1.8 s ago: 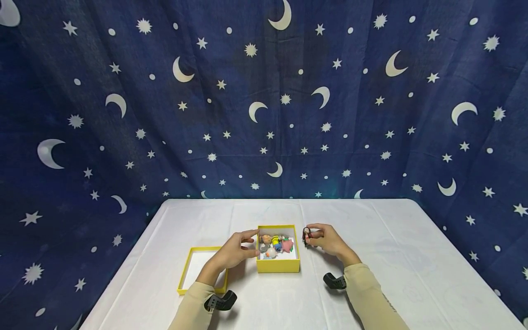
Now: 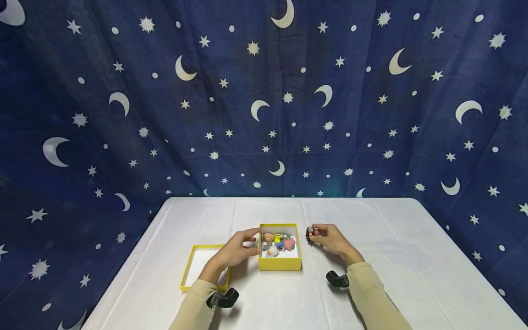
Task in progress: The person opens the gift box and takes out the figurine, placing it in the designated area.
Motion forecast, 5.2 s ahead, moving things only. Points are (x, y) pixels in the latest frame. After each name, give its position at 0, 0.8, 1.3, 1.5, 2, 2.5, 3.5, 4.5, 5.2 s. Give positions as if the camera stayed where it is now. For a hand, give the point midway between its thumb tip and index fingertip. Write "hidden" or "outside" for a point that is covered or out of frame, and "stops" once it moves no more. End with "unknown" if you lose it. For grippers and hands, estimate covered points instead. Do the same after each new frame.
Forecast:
right hand: (313, 234) (315, 225) (310, 222) (306, 223) (298, 227) (289, 229) (275, 246) stops

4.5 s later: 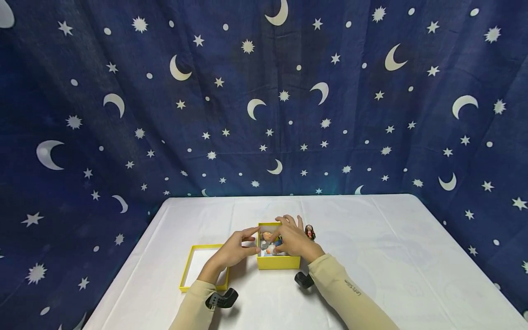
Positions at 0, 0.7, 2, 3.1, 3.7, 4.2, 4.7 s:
small white and pink figurine: (271, 248) (270, 244) (293, 215) (311, 213) (319, 213) (322, 213) (323, 215)
right hand: (272, 250) (273, 247) (294, 215) (313, 214) (321, 213) (325, 214) (326, 216)

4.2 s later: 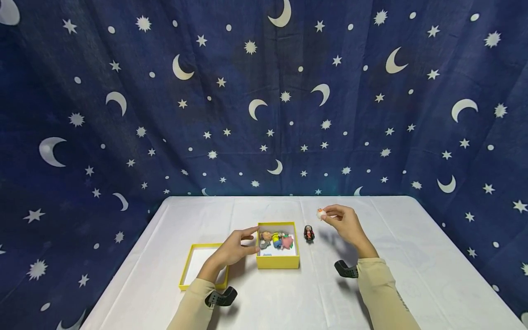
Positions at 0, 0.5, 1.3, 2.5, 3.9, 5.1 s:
small white and pink figurine: (322, 214) (323, 215) (324, 220) (322, 230) stops
right hand: (325, 214) (326, 216) (328, 222) (326, 232) stops

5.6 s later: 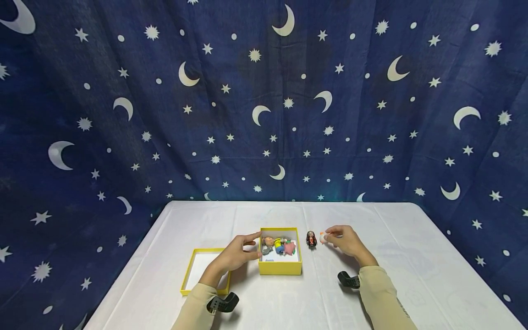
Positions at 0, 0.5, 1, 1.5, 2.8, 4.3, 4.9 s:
right hand: (328, 238) (328, 230) (321, 225) (308, 229) (284, 237) (283, 245) (283, 245)

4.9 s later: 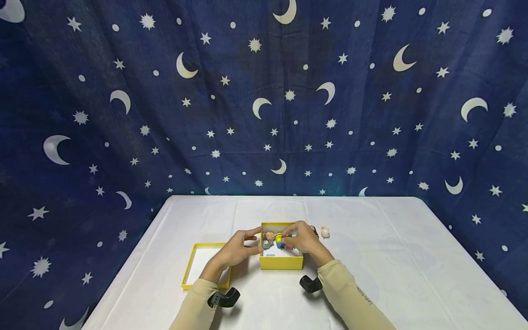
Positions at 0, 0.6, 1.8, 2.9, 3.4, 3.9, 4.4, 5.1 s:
yellow and blue minion figurine: (280, 241) (281, 242) (287, 228) (306, 214) (310, 213) (313, 210) (317, 206) (325, 206)
right hand: (284, 240) (285, 239) (293, 226) (309, 214) (313, 212) (316, 210) (323, 202) (331, 202)

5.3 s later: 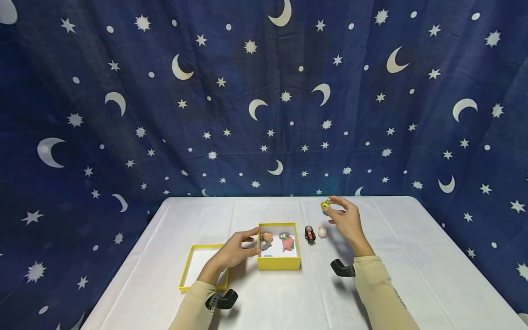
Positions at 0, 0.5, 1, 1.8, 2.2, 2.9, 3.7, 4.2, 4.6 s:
yellow and blue minion figurine: (326, 206) (334, 207) (338, 210) (338, 219) (336, 226) (335, 230) stops
right hand: (330, 203) (336, 204) (340, 207) (339, 218) (337, 226) (337, 230) (336, 228) (337, 220) (331, 216)

